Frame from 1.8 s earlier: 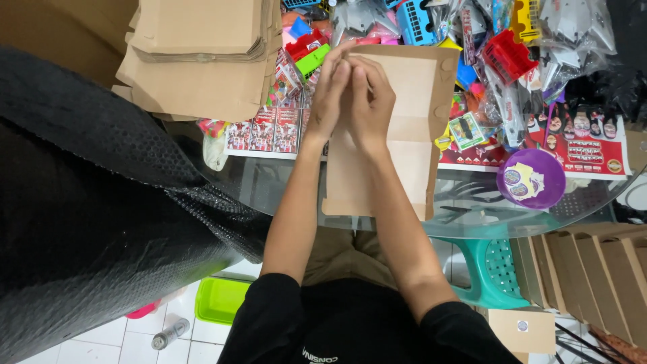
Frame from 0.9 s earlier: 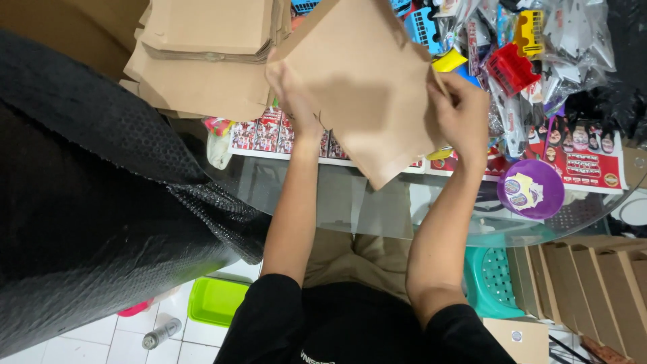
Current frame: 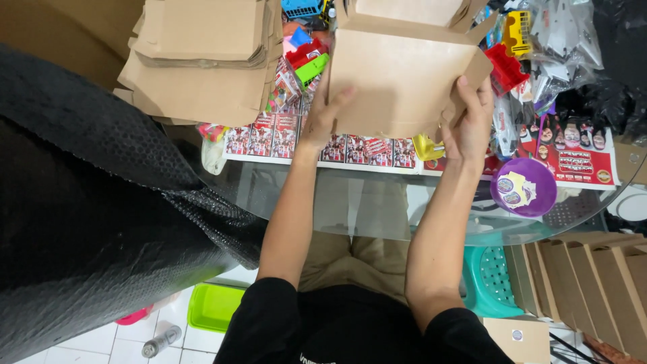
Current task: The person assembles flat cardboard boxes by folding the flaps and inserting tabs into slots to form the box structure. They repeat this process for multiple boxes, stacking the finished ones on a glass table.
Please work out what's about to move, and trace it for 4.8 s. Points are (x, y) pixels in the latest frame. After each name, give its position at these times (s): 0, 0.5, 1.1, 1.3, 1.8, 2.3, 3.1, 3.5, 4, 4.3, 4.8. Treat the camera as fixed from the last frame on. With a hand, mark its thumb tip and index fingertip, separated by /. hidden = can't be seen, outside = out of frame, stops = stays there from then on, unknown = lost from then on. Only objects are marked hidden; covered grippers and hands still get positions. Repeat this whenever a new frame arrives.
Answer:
brown cardboard box with hinged lid: (404, 56) (424, 37) (400, 32) (394, 30) (400, 35) (409, 30) (369, 31) (351, 41) (343, 85) (345, 82) (391, 119)
left hand: (349, 94)/(340, 55) (348, 93)/(343, 61) (385, 99)/(381, 85) (392, 103)/(388, 97) (391, 117)/(385, 94) (399, 117)/(397, 107) (397, 104)/(394, 92) (397, 109)/(398, 99) (446, 118)/(447, 99) (416, 112)/(425, 93) (430, 66)/(430, 13)
right hand: (463, 82)/(466, 62) (445, 80)/(481, 53) (417, 86)/(440, 60) (420, 81)/(420, 68) (423, 82)/(431, 70) (423, 81)/(433, 71) (407, 86)/(415, 76) (406, 85)/(411, 82) (453, 83)/(442, 77) (440, 93)/(441, 66) (459, 96)/(465, 73)

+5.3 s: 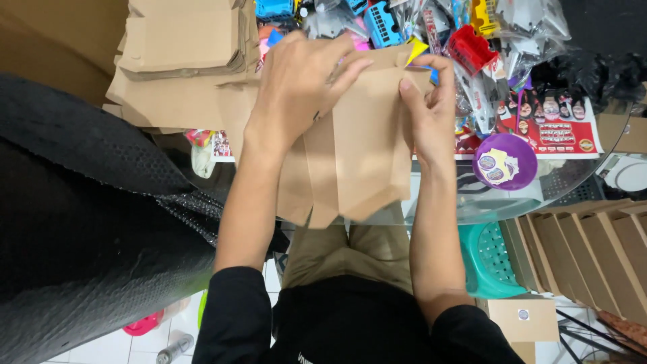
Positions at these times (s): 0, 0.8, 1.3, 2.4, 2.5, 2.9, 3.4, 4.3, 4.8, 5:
brown cardboard box with hinged lid: (323, 136) (321, 125) (320, 125) (330, 131) (334, 127) (332, 129) (332, 128) (310, 112) (317, 114) (316, 114)
left hand: (365, 57)/(343, 59) (368, 69)/(370, 63) (376, 75)/(379, 66) (361, 59)/(357, 63) (362, 61)/(359, 64) (357, 63)/(357, 64) (359, 58)/(361, 48) (349, 22)/(344, 6) (367, 36)/(366, 22) (364, 37)/(362, 22)
right hand: (402, 87)/(416, 64) (392, 87)/(394, 71) (377, 80)/(383, 69) (375, 71)/(382, 57) (378, 70)/(381, 59) (378, 73)/(386, 61) (381, 75)/(385, 67) (367, 42)/(380, 28) (379, 48)/(389, 32) (379, 48)/(388, 32)

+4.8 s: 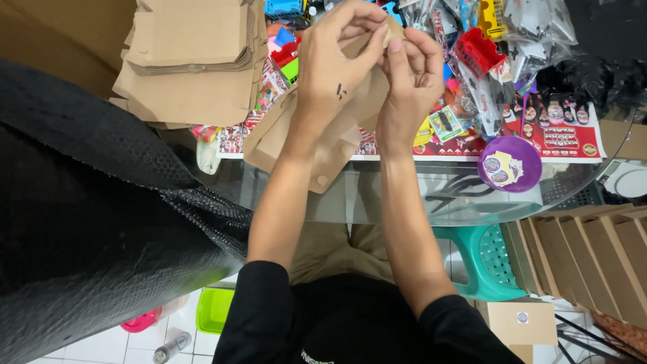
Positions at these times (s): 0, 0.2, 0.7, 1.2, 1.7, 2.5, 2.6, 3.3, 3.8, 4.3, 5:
brown cardboard box with hinged lid: (329, 113) (327, 114) (326, 114) (336, 118) (385, 110) (375, 103) (374, 105) (371, 104) (364, 109) (358, 122) (359, 129)
left hand: (384, 35)/(384, 21) (381, 37)/(379, 20) (381, 45)/(381, 28) (396, 42)/(402, 29) (390, 35)/(387, 22) (373, 49)/(379, 37) (372, 52)/(374, 34) (366, 57)/(367, 24) (318, 33)/(315, 17) (314, 48)/(305, 27) (308, 55)/(309, 42)
right hand: (395, 48)/(405, 32) (394, 48)/(404, 32) (391, 54)/(402, 38) (401, 50)/(417, 30) (400, 38)/(427, 11) (385, 54)/(387, 48) (381, 58)/(379, 49) (375, 72)/(375, 49) (428, 78)/(439, 65) (432, 81)/(430, 71) (425, 85)/(422, 81)

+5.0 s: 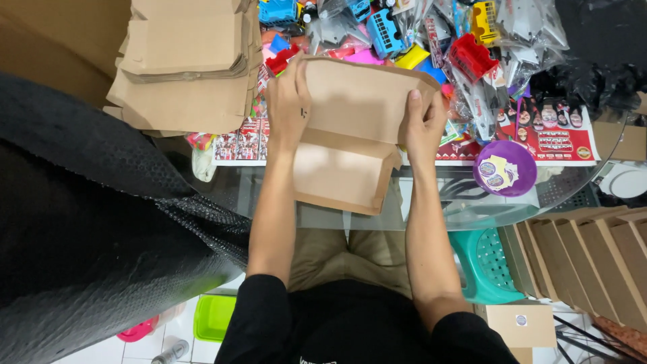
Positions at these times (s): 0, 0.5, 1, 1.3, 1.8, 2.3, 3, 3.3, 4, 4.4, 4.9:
brown cardboard box with hinged lid: (354, 136) (345, 137) (346, 135) (349, 133) (346, 121) (346, 123) (341, 127) (341, 126) (344, 125) (330, 119) (335, 112)
left hand: (303, 66)/(303, 54) (383, 88)/(375, 57) (408, 90)/(401, 66) (405, 97)/(398, 92) (408, 90)/(406, 86) (406, 95)/(403, 90) (402, 90)/(400, 86) (398, 89)/(397, 89) (410, 94)/(406, 90) (402, 73)/(395, 80) (391, 77)/(383, 67)
right hand: (417, 94)/(414, 89) (414, 96)/(414, 87) (417, 96)/(413, 92) (413, 94)/(414, 90) (416, 93)/(416, 89) (411, 93)/(412, 89) (409, 95)/(404, 91) (408, 96)/(410, 88) (405, 96)/(418, 85) (395, 108)/(410, 75) (378, 111)/(400, 74)

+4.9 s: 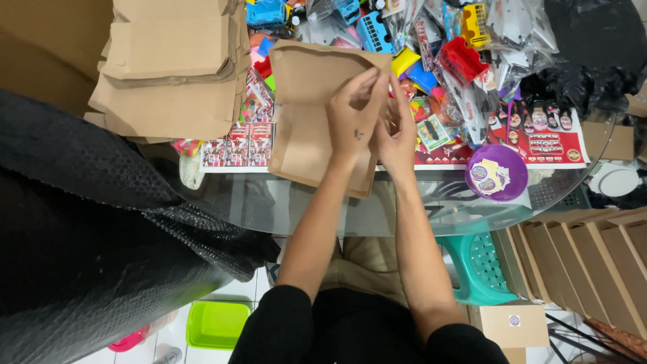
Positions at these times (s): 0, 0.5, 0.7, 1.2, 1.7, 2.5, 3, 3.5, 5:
brown cardboard box with hinged lid: (328, 116) (363, 112) (367, 106) (365, 95) (365, 84) (355, 82) (351, 78) (350, 85) (356, 97)
left hand: (384, 81)/(375, 71) (315, 84)/(319, 80) (319, 93)/(319, 83) (321, 99)/(308, 78) (319, 99)/(318, 101) (312, 91)/(304, 78) (305, 96)/(302, 77) (306, 95)/(302, 85) (318, 94)/(300, 73)
right hand: (371, 114)/(392, 77) (421, 97)/(445, 79) (425, 97)/(448, 78) (431, 100)/(440, 84) (411, 104)/(446, 78) (390, 110)/(416, 84) (407, 104)/(417, 90) (415, 104)/(414, 92) (405, 101)/(404, 90)

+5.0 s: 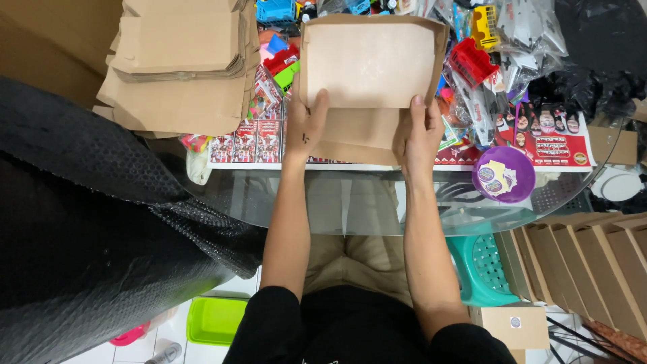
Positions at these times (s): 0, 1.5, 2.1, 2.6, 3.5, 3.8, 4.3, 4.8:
brown cardboard box with hinged lid: (366, 93) (346, 86) (349, 78) (346, 77) (345, 76) (344, 76) (345, 78) (338, 79)
left hand: (328, 89)/(310, 66) (397, 113)/(388, 97) (393, 105)/(390, 100) (390, 109)/(386, 103) (385, 106)/(385, 100) (387, 108)/(387, 100) (391, 110)/(388, 104) (387, 106)/(387, 100)
right hand: (416, 99)/(415, 88) (405, 105)/(402, 110) (408, 100)/(399, 104) (407, 104)/(398, 104) (401, 105)/(391, 105) (402, 104)/(392, 104) (396, 104)/(392, 107) (395, 104)/(391, 101)

